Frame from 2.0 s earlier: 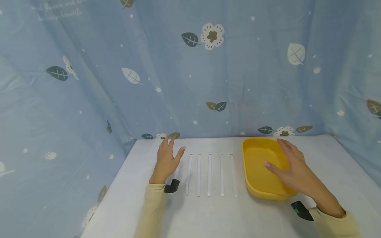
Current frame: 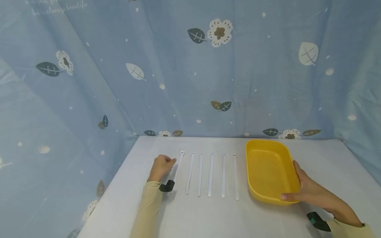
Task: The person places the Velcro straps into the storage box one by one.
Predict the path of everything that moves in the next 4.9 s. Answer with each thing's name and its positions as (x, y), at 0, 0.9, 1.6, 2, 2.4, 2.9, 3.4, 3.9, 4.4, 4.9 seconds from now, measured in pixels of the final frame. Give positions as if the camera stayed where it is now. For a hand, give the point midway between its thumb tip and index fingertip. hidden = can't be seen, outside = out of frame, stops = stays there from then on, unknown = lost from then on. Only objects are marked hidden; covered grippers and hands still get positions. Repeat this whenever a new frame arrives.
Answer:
white Velcro strap: (177, 171) (177, 171) (178, 170) (178, 170) (177, 170) (176, 171) (177, 172) (180, 171) (184, 167) (192, 163)
yellow plastic storage box: (272, 172) (268, 168) stops
left hand: (171, 163) (174, 168) (175, 172) (175, 172) (174, 170) (172, 168) (174, 165) (176, 163) (180, 160) (187, 158)
right hand: (290, 177) (285, 174) (282, 173) stops

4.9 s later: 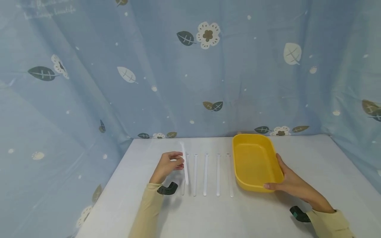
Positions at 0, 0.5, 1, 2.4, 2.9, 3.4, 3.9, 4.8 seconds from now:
white Velcro strap: (185, 163) (192, 161) (204, 160) (228, 159) (237, 160) (244, 159) (252, 159) (259, 161)
left hand: (181, 158) (189, 156) (201, 155) (227, 154) (236, 154) (242, 153) (250, 154) (258, 156)

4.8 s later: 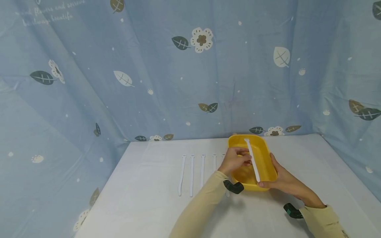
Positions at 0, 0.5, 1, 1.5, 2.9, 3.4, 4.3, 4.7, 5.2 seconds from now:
white Velcro strap: (253, 160) (257, 160) (258, 160) (260, 163) stops
left hand: (252, 155) (255, 156) (257, 157) (258, 161) (259, 165) (258, 164) (247, 154) (236, 149) (215, 144)

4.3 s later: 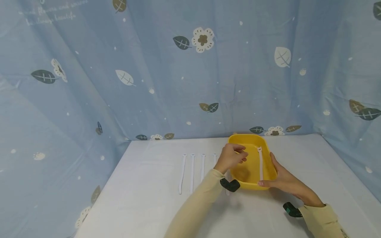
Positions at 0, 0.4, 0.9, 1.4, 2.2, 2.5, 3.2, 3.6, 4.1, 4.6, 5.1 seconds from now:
white Velcro strap: (183, 174) (183, 174) (183, 174) (183, 174) (183, 174) (183, 174) (183, 174) (183, 174) (183, 174) (180, 168) (178, 167)
left hand: (247, 153) (236, 148) (216, 143) (197, 143) (182, 145) (180, 148) (180, 154) (181, 158) (181, 162) stops

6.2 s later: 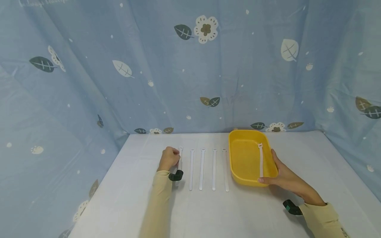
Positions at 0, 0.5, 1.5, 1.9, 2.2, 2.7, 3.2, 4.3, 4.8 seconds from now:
white Velcro strap: (180, 167) (181, 165) (185, 161) (187, 159) (188, 158) (192, 156) (198, 156) (211, 153) (218, 152)
left hand: (177, 156) (178, 154) (181, 150) (184, 148) (185, 147) (188, 145) (195, 145) (208, 142) (215, 141)

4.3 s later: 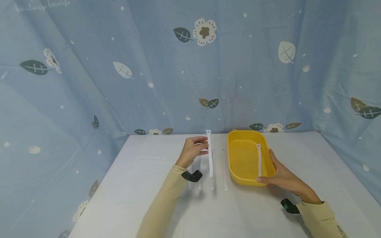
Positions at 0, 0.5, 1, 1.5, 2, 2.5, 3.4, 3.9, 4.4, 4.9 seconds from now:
white Velcro strap: (210, 153) (217, 152) (224, 153) (230, 153) (235, 152) (242, 151) (250, 152) (253, 154) (254, 157) (254, 159)
left hand: (207, 142) (214, 141) (222, 141) (228, 142) (234, 141) (240, 141) (248, 142) (251, 146) (252, 149) (252, 150)

